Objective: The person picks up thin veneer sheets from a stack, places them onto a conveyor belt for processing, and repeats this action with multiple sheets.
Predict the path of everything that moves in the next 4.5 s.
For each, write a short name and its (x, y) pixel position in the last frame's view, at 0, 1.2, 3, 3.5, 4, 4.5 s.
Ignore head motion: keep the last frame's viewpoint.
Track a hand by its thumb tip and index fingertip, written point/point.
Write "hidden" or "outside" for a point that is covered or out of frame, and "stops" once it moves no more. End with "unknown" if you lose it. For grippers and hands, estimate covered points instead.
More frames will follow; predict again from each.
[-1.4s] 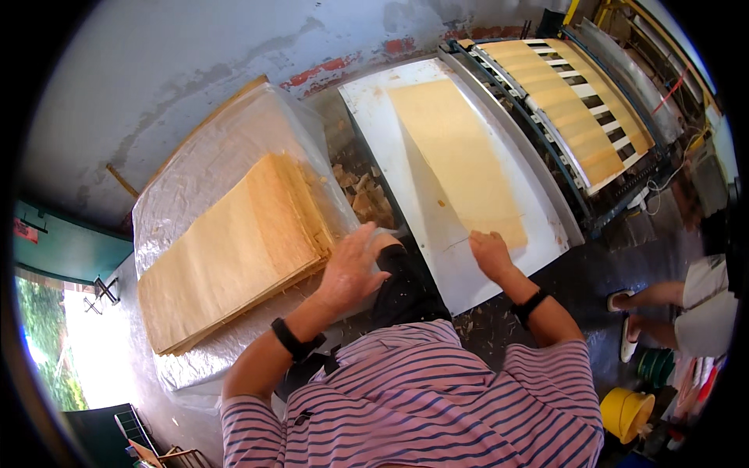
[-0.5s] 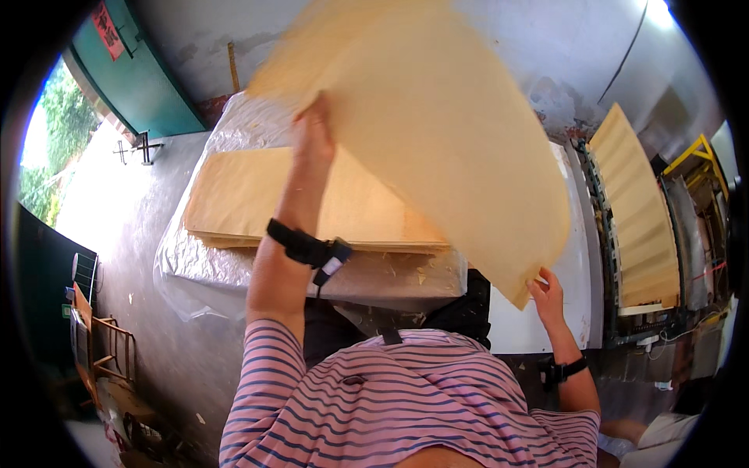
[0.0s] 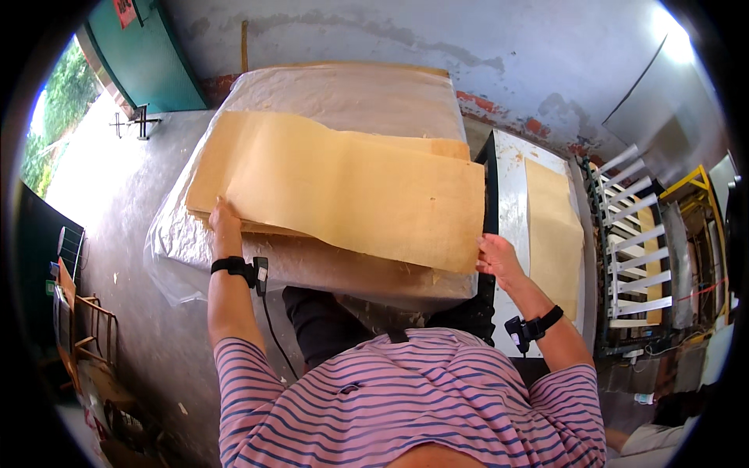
thin pale veneer sheet: (554, 238) (554, 238) hidden (513, 64) (343, 156) (333, 188)
left hand: (221, 194)/(225, 198) (246, 199)/(251, 212) (480, 160)/(523, 193) (328, 42)/(340, 37) (242, 175)/(247, 176) (253, 204)/(258, 210)
right hand: (480, 239)/(477, 238) (504, 324)/(512, 317) unknown

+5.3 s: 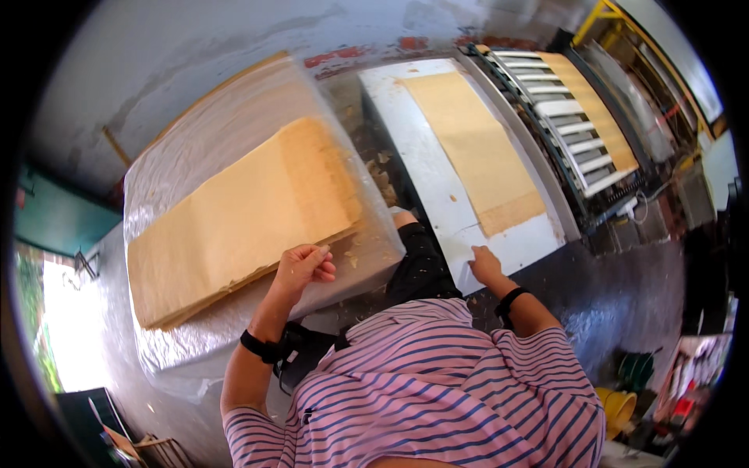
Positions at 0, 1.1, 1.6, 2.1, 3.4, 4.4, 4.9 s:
thin pale veneer sheet: (474, 146) (479, 172) (427, 84) (226, 189) (234, 227) stops
left hand: (322, 246)/(326, 257) (465, 237)/(464, 225) (318, 94)/(336, 90) (146, 269)/(146, 268) (196, 297)/(206, 300) (327, 273)/(328, 280) (323, 278)/(324, 288)
right hand: (469, 261)/(473, 246) (491, 270)/(491, 268) (479, 273)/(477, 261) (448, 244)/(448, 229) (411, 214)/(410, 217) (467, 263)/(472, 249) (484, 239)/(491, 229)

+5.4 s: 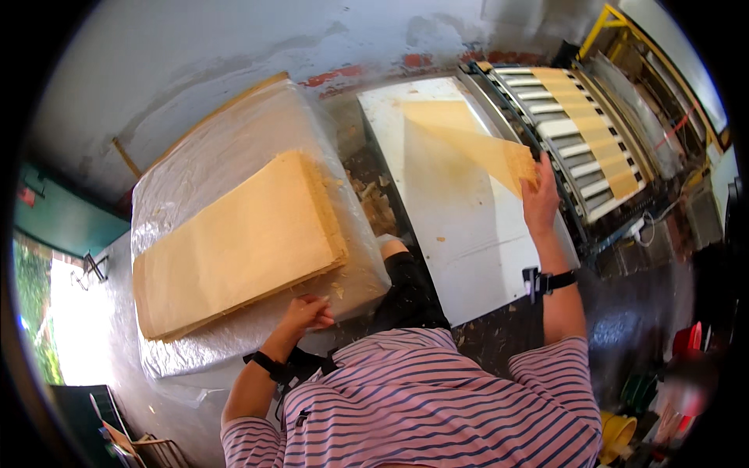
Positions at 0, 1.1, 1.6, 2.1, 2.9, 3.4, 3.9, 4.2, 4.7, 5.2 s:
thin pale veneer sheet: (474, 143) hidden (285, 74) (159, 209) (231, 249) (237, 245) stops
thin pale veneer sheet: (591, 126) (591, 126) (591, 126) (591, 126) (591, 126) (591, 126) (591, 126) (591, 126) (591, 126) (495, 203)
left hand: (325, 296)/(327, 303) (224, 188)/(272, 189) (180, 186)/(195, 171) (102, 281)/(102, 270) (172, 301)/(174, 301) (173, 317)/(181, 323) (320, 299)/(322, 306) (325, 296)/(326, 300) (352, 293)/(352, 299) (356, 296)/(356, 300)

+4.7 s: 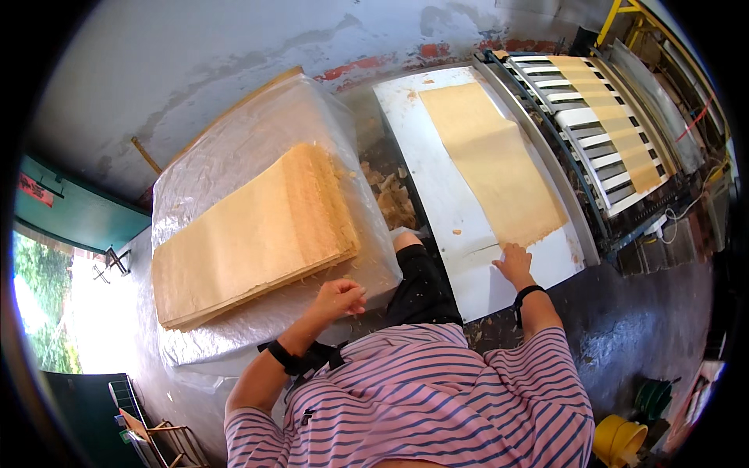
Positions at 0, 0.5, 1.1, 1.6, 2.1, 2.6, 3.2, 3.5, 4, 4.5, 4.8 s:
thin pale veneer sheet: (494, 158) (488, 192) (488, 206) (450, 215) (436, 141) (238, 172) (218, 231) (210, 232) (208, 232) (244, 246) (243, 245)
left hand: (361, 287)/(361, 293) (365, 290)/(366, 294) (381, 284)/(382, 287) (442, 277)/(446, 254) (308, 144)/(315, 152) (160, 272)/(162, 271) (181, 298)/(183, 296) (163, 306)/(164, 303) (150, 311)/(151, 305) (183, 301)/(185, 300) (176, 296)/(178, 301)
right hand: (495, 262)/(507, 249) (474, 307)/(485, 288) (491, 299)/(490, 297) (471, 306)/(468, 302) (460, 295)/(463, 279) (390, 197)/(401, 180) (297, 171)/(306, 170) (258, 198)/(268, 206) (276, 134)/(279, 133) (356, 201)/(356, 199) (334, 224)/(340, 228)

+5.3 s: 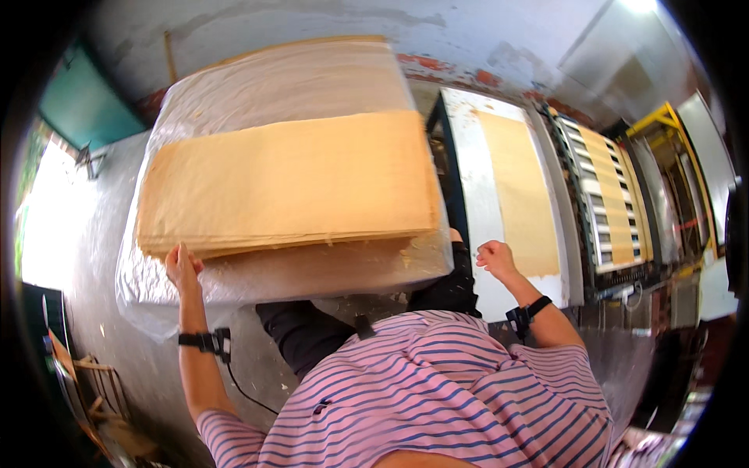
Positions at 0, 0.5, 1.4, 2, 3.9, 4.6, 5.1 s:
thin pale veneer sheet: (521, 190) (521, 190) (527, 205) (515, 233) (320, 56) (275, 193) (263, 193)
left hand: (180, 241)/(182, 246) (325, 210)/(323, 208) (354, 260)/(351, 258) (369, 266)/(369, 265) (122, 91)/(124, 69) (161, 211)/(160, 206) (165, 226)/(170, 224)
right hand: (478, 248)/(479, 250) (488, 298)/(494, 288) (490, 297)/(500, 287) (492, 315)/(491, 309) (554, 50)/(548, 48) (428, 127)/(425, 123) (428, 128)/(424, 123)

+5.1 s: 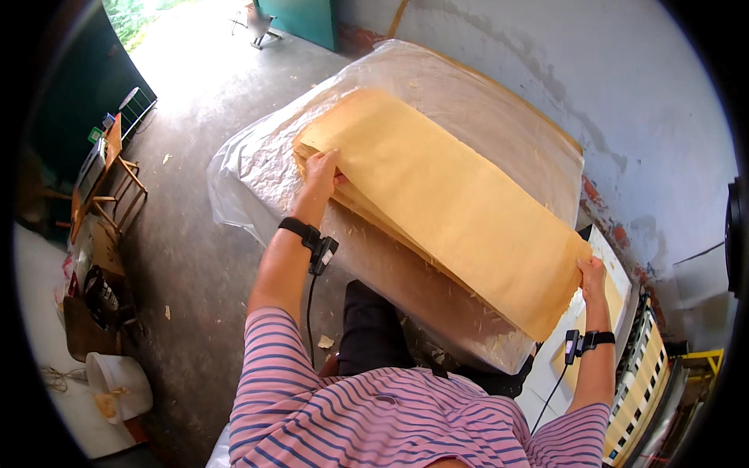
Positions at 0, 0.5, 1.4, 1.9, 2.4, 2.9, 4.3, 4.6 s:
thin pale veneer sheet: (445, 205) (442, 206) (484, 220) (484, 220) (484, 220) (484, 220) hidden hidden
thin pale veneer sheet: (632, 386) (632, 386) (632, 386) (632, 386) (581, 342) (598, 360) (454, 233) (461, 222)
left hand: (337, 147)/(339, 149) (327, 160)/(322, 157) (435, 200)/(424, 185) (483, 259)/(477, 248) (526, 283)/(523, 272) (576, 387)/(596, 376) (356, 149)/(352, 150) (341, 141)/(339, 136)
right hand: (578, 258)/(578, 251) (581, 257)/(591, 252) (513, 390)/(525, 387) (532, 378)/(538, 381) (561, 407)/(574, 413) (584, 425)/(585, 425) (530, 346)/(525, 341) (566, 298)/(563, 298)

